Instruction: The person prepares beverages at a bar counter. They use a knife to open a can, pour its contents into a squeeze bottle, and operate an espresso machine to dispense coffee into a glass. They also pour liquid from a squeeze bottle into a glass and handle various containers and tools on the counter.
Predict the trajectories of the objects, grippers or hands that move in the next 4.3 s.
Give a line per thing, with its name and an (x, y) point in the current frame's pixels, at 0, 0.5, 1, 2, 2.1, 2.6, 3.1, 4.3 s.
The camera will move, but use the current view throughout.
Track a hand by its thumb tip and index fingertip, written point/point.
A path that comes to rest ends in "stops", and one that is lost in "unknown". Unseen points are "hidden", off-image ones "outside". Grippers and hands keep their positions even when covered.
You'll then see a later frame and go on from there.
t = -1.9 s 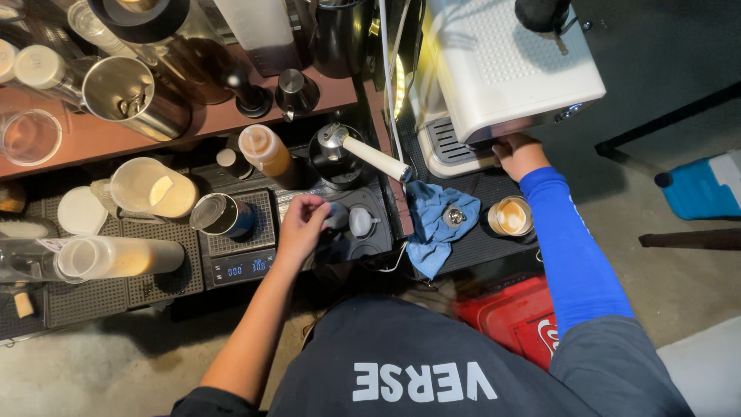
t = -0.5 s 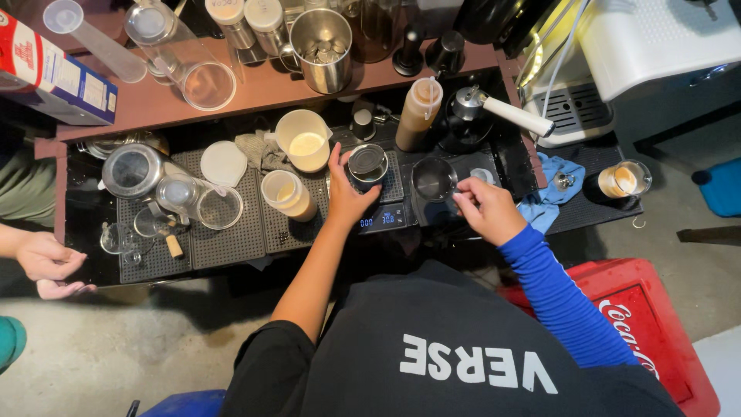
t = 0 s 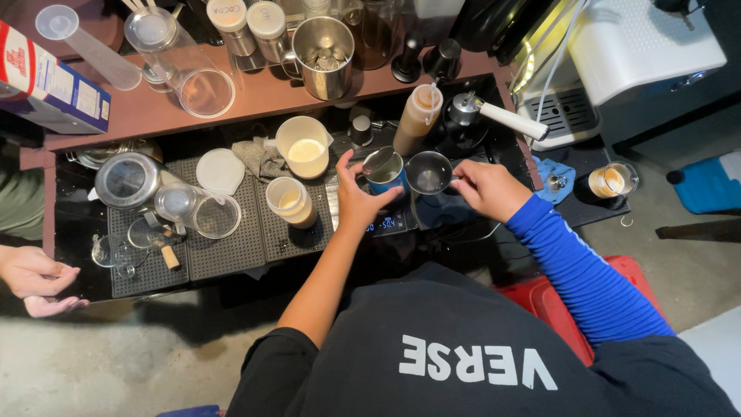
blue-labelled milk can: (384, 171) (384, 173) (381, 173) (383, 176) (381, 173) (371, 170) (359, 161) (367, 170)
small black cup with handle: (428, 174) (420, 168) (413, 165) (427, 176) (433, 175) (420, 151) (378, 138) (557, 117)
left hand: (399, 191)/(348, 152) (397, 192)/(351, 148) (393, 192)/(349, 149) (397, 195)/(352, 153) (397, 192)/(350, 155) (393, 182)/(343, 160) (384, 175)/(333, 155) (368, 172)/(333, 157)
right hand: (453, 186)/(458, 177) (440, 172)/(446, 165) (428, 162)/(437, 159) (452, 186)/(458, 178) (459, 190)/(462, 184) (421, 177)/(432, 173) (375, 176)/(391, 174) (557, 126)/(551, 131)

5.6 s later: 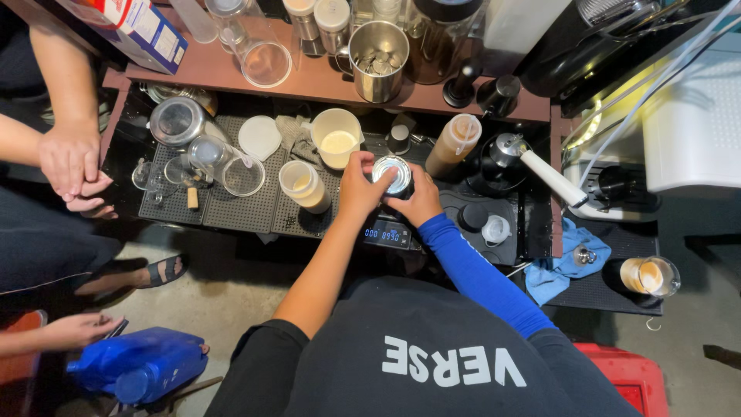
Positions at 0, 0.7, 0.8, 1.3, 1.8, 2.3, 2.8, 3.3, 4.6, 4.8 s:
blue-labelled milk can: (393, 178) (391, 188) (395, 185) (403, 185) (403, 188) (422, 185) (467, 197) (484, 206) (449, 194) (446, 194)
left hand: (394, 171)/(371, 156) (346, 205)/(347, 197) (345, 206)/(347, 199) (349, 213)/(352, 210) (351, 214)/(353, 213) (359, 211)/(362, 211) (394, 206)/(396, 207) (413, 203)/(415, 203) (331, 198)/(280, 166) (326, 189)/(276, 166)
right hand: (385, 197)/(403, 163) (380, 206)/(405, 169) (381, 205)/(406, 170) (388, 206)/(416, 170) (388, 208)/(417, 170) (407, 205)/(440, 170) (447, 217)/(486, 182) (464, 227)/(505, 188) (432, 221)/(470, 179) (429, 218)/(467, 176)

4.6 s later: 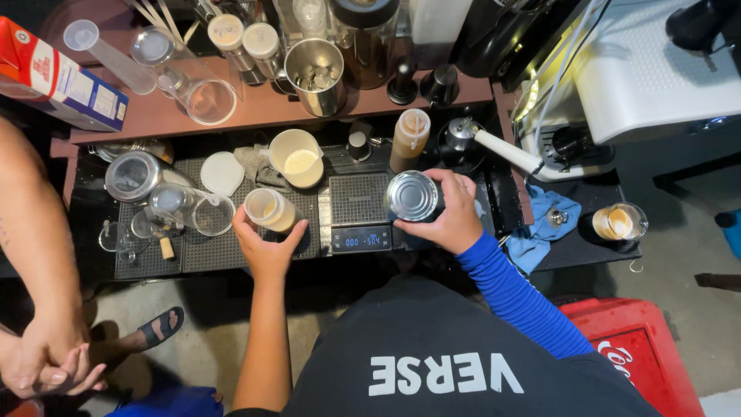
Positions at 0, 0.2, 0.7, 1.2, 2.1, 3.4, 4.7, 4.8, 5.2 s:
blue-labelled milk can: (412, 197) (409, 197) (410, 197) (417, 195) (394, 203) (341, 201) (341, 201) (348, 198) (324, 191)
translucent milk squeeze bottle: (270, 211) (266, 212) (280, 208) (312, 216) (294, 229) (263, 218) stops
left hand: (303, 225)/(247, 205) (298, 217)/(244, 206) (304, 213)/(262, 200) (332, 231)/(298, 202) (316, 243)/(274, 220) (280, 221)/(217, 213) (219, 230)/(190, 210) (222, 237)/(195, 217) (200, 240)/(190, 212)
right hand: (402, 225)/(427, 179) (399, 224)/(424, 176) (398, 224)/(422, 180) (404, 221)/(429, 175) (387, 229)/(400, 180) (303, 216)/(307, 151) (377, 212)/(400, 184) (353, 220)/(384, 187) (345, 214)/(363, 178)

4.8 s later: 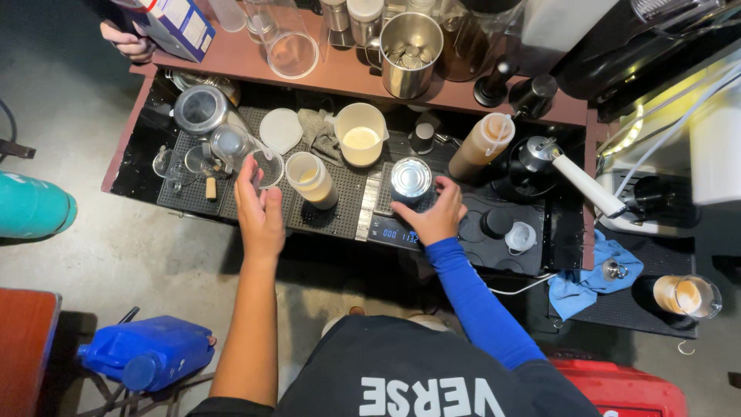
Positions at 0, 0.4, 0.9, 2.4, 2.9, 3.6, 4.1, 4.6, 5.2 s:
blue-labelled milk can: (412, 183) (392, 171) (383, 171) (428, 102) (428, 109) (439, 115) (438, 113) (419, 97) (408, 101)
translucent milk squeeze bottle: (310, 180) (310, 180) (310, 180) (420, 172) (425, 175) stops
left hand: (273, 187)/(250, 159) (251, 184)/(245, 154) (256, 182)/(254, 144) (418, 192)/(416, 148) (424, 197)/(423, 152) stops
right hand: (396, 206)/(437, 182) (390, 198)/(419, 167) (387, 204)/(431, 179) (468, 182)/(479, 117) (471, 182)/(475, 119) (475, 179)/(473, 117) (475, 179)/(461, 114) (457, 145)/(432, 121) (453, 142)/(420, 125)

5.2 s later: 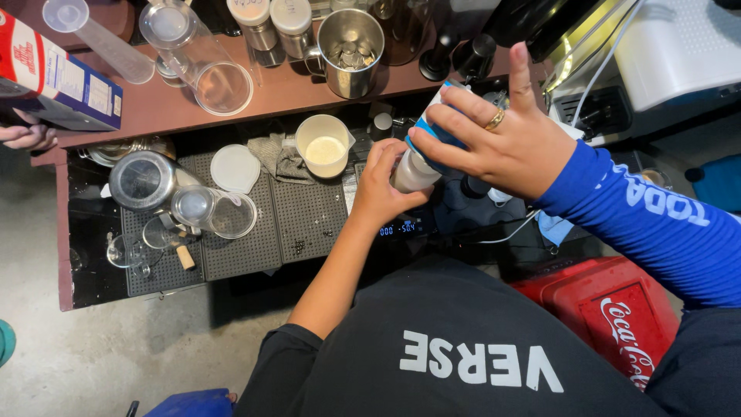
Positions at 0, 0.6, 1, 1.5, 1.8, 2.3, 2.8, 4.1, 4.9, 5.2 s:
blue-labelled milk can: (443, 127) (450, 124) (460, 124) (363, 163) (288, 219) stops
translucent milk squeeze bottle: (415, 171) (418, 171) (419, 169) (319, 212) (226, 274) (372, 180) (400, 167) (393, 165) (395, 173) (395, 166)
translucent squeeze bottle cap: (499, 196) hidden hidden hidden hidden hidden (518, 187) (401, 147) stops
left hand: (428, 191)/(409, 147) (433, 189)/(414, 145) (430, 191)/(414, 146) (336, 232)/(302, 196) (258, 283)/(206, 254) (384, 202)/(360, 157) (412, 184)/(390, 147) (413, 183)/(389, 147) (419, 185)/(388, 149) (411, 185)/(389, 146)
right hand: (455, 137)/(419, 131) (463, 134)/(425, 125) (463, 141)/(428, 124) (362, 196)/(370, 138) (285, 241)/(291, 196) (481, 200)/(489, 176) (511, 202)/(524, 165) (396, 165)/(390, 99) (375, 155)/(396, 123) (380, 174)/(353, 95)

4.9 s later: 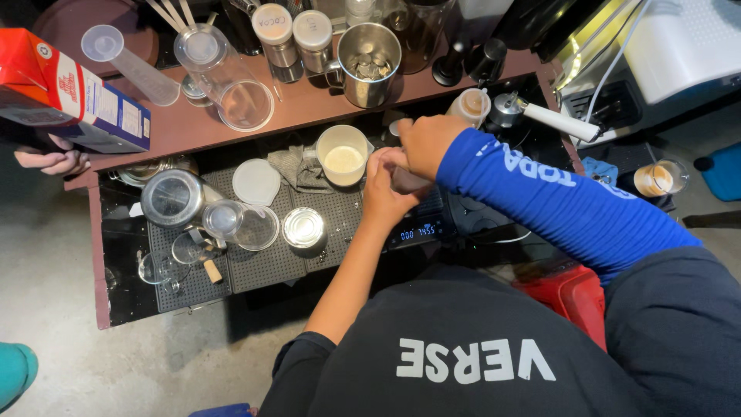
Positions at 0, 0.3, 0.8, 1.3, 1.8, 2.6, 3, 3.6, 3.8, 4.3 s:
translucent milk squeeze bottle: (408, 177) (407, 170) (409, 170) (416, 167) (435, 187) (437, 198) (453, 188) (549, 225) (652, 218) (679, 209)
translucent squeeze bottle cap: (413, 155) (413, 156) (414, 158) (420, 158) (436, 176) (451, 183) (454, 171) (602, 185) (708, 233) (736, 212)
left hand: (432, 187)/(399, 154) (424, 188)/(400, 151) (426, 186)/(398, 148) (435, 186)/(409, 147) (453, 222)/(441, 167) (461, 234)/(428, 164) (470, 222)/(439, 155) (540, 259)/(524, 158) (519, 207)/(489, 135) (432, 175)/(415, 123)
right hand: (389, 160)/(407, 128) (397, 177)/(369, 103) (418, 184)/(413, 144) (452, 167)/(428, 106) (447, 209)/(432, 153) (479, 174)/(470, 167) (446, 228)/(478, 137) (573, 199)/(640, 165) (723, 215)/(687, 194) outside/(724, 174)

